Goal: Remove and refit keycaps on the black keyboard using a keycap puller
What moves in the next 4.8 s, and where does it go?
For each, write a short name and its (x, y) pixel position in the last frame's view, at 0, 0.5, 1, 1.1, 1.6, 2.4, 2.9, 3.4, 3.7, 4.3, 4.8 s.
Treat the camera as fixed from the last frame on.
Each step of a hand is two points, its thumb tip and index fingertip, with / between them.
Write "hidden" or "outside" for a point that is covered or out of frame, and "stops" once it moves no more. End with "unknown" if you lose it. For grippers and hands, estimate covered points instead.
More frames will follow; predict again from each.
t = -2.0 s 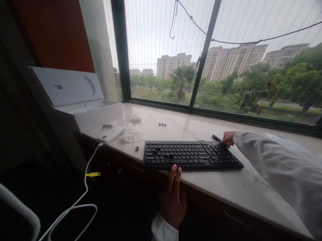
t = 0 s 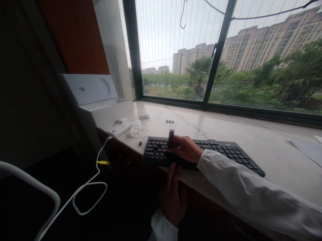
black keycap puller with wire loop: (171, 138) (168, 137) (165, 136) (164, 137) (170, 139) (170, 139) (177, 133) (174, 135) (171, 138) stops
right hand: (168, 151)/(168, 146) (167, 149)/(167, 149) (166, 149)/(164, 148) (166, 149)/(164, 148) (168, 152)/(167, 149) (168, 151)/(167, 149) (168, 147)/(168, 144) (167, 144)/(173, 146) (166, 147)/(173, 149) stops

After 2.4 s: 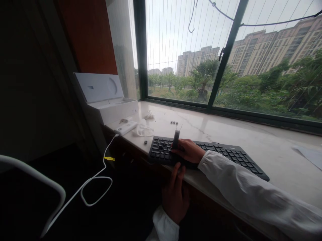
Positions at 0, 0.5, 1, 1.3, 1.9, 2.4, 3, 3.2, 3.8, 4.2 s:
black keycap puller with wire loop: (176, 139) (183, 134) (180, 136) (177, 138) (177, 138) (176, 139) (176, 139) (176, 139) (176, 139) (177, 137)
left hand: (181, 185)/(184, 167) (180, 186)/(184, 167) (180, 186)/(184, 167) (180, 186)/(184, 167) (180, 186)/(184, 167) (181, 187)/(184, 168) (180, 186)/(183, 167) (179, 184)/(184, 167) (164, 172)/(169, 163) (162, 158)/(159, 134)
right hand: (173, 151)/(173, 148) (174, 146)/(174, 144) (173, 143)/(178, 146) (172, 146)/(179, 149) stops

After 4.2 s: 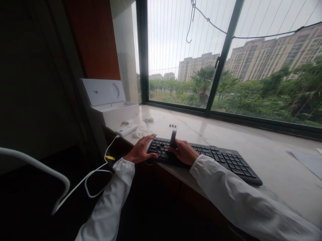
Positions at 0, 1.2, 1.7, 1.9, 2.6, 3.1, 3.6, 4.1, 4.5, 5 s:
black keycap puller with wire loop: (173, 139) (173, 140) (172, 140) (172, 140) (171, 143) (174, 143) (174, 140) (171, 140) (167, 141) (165, 140)
left hand: (159, 157)/(157, 136) (154, 162)/(157, 134) (148, 165)/(158, 135) (150, 164)/(158, 136) unknown

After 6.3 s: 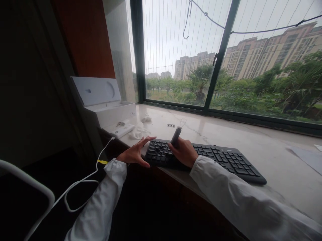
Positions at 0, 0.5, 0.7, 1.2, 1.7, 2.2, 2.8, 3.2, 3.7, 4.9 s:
right hand: (169, 143)/(172, 144) (168, 149)/(175, 151) (168, 149)/(175, 151) (167, 151)/(173, 150) (167, 150)/(170, 149) (168, 151)/(172, 150) (168, 149)/(170, 148) (169, 150)/(172, 149) stops

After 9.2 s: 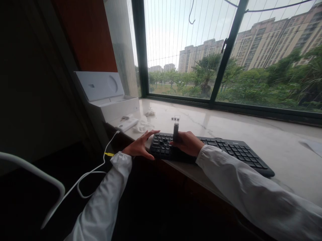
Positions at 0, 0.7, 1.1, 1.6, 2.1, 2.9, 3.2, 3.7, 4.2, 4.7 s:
left hand: (154, 160)/(159, 131) (154, 160)/(159, 132) (154, 161)/(160, 131) (163, 159)/(160, 132) (162, 148)/(162, 129) (158, 134)/(161, 131) (160, 137)/(161, 131) (155, 157)/(161, 130) (151, 163)/(162, 133) (154, 161)/(162, 132)

